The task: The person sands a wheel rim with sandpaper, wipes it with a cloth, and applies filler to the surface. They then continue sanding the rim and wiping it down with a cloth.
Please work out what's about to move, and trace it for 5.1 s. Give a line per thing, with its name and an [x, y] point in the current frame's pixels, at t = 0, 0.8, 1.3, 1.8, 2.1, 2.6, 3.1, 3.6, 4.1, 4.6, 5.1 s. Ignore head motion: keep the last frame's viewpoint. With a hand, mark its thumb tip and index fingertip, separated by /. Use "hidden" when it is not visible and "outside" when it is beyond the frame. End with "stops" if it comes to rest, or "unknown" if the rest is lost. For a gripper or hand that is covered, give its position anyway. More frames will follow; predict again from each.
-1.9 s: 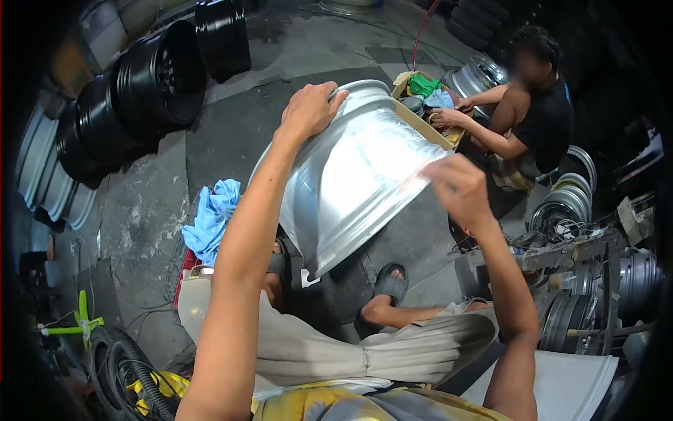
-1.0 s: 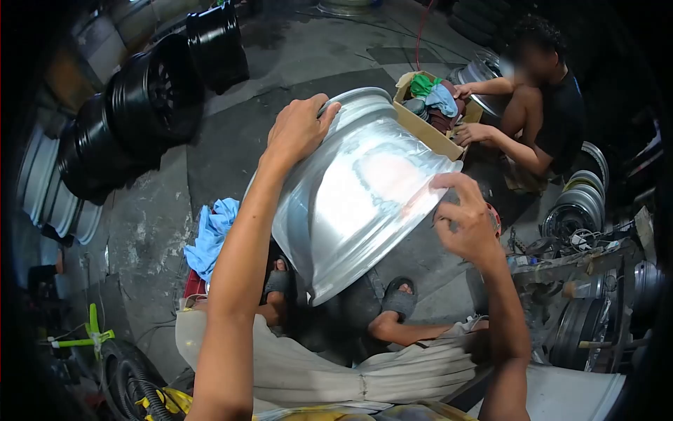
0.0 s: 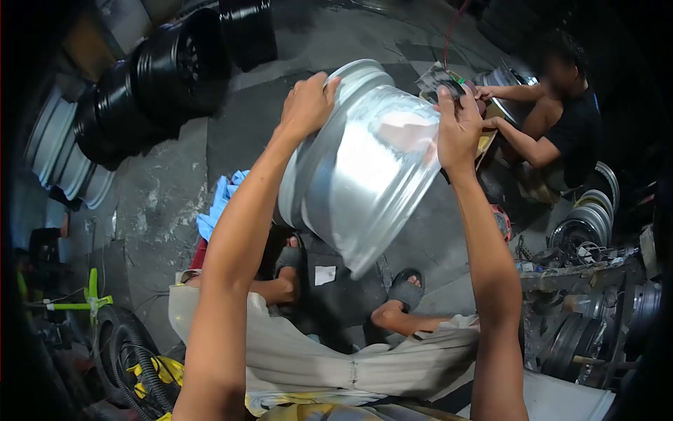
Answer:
silver wheel rim: [360, 165] [416, 201] [414, 199] [416, 195] [413, 193] [412, 196] [415, 197] [401, 183] [401, 185] stops
small sandpaper block: [451, 91] [529, 205] [484, 216] [484, 212] [487, 209] [484, 209] [486, 204] [462, 210] [465, 176] [454, 222] [468, 181]
left hand: [338, 80]/[324, 90] [370, 167]/[356, 128] [448, 231]/[448, 170] [450, 274]/[435, 253] [438, 244]/[435, 185] [423, 239]/[422, 181] [436, 255]/[436, 213] [368, 82]/[349, 83] [366, 85]/[352, 93] [362, 89]/[350, 101] [364, 94]/[353, 106]
right hand: [445, 90]/[446, 89] [526, 205]/[522, 210] [482, 219]/[478, 215] [482, 223]/[478, 210] [482, 222]/[478, 209] [478, 221]/[479, 208] [481, 218]/[484, 200] [451, 229]/[463, 208] [459, 212]/[469, 181] [448, 243]/[461, 211] [457, 220]/[470, 186]

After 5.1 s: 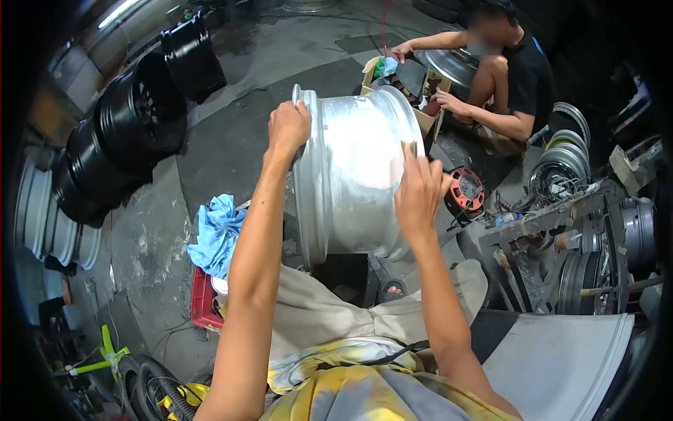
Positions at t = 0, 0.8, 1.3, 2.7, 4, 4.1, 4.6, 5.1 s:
small sandpaper block: [409, 151] [408, 155] [408, 156] [410, 186] [404, 184] [401, 157] [407, 182] [412, 166]
right hand: [409, 188]/[411, 155] [410, 183]/[408, 152] [412, 182]/[408, 152] [412, 209]/[412, 180] [415, 200]/[408, 175] [411, 186]/[405, 161] [412, 200]/[409, 176] [417, 190]/[414, 158]

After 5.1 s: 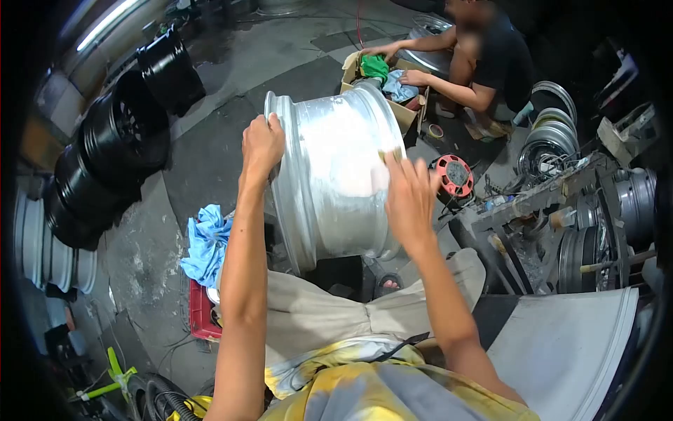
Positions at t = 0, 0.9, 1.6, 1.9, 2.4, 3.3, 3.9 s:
small sandpaper block: [390, 158] [391, 161] [427, 206] [417, 220] [428, 220] [431, 228] [395, 194]
left hand: [273, 114]/[269, 126] [272, 113]/[269, 126] [272, 109]/[268, 123] [272, 109]/[269, 125] [372, 165]/[386, 135] [417, 231]/[417, 221] [274, 119]/[264, 122]
right hand: [398, 182]/[391, 150] [392, 182]/[387, 151] [424, 223]/[420, 208] [410, 220]/[410, 221] [430, 220]/[431, 224] [429, 226]/[427, 223] [392, 200]/[395, 189]

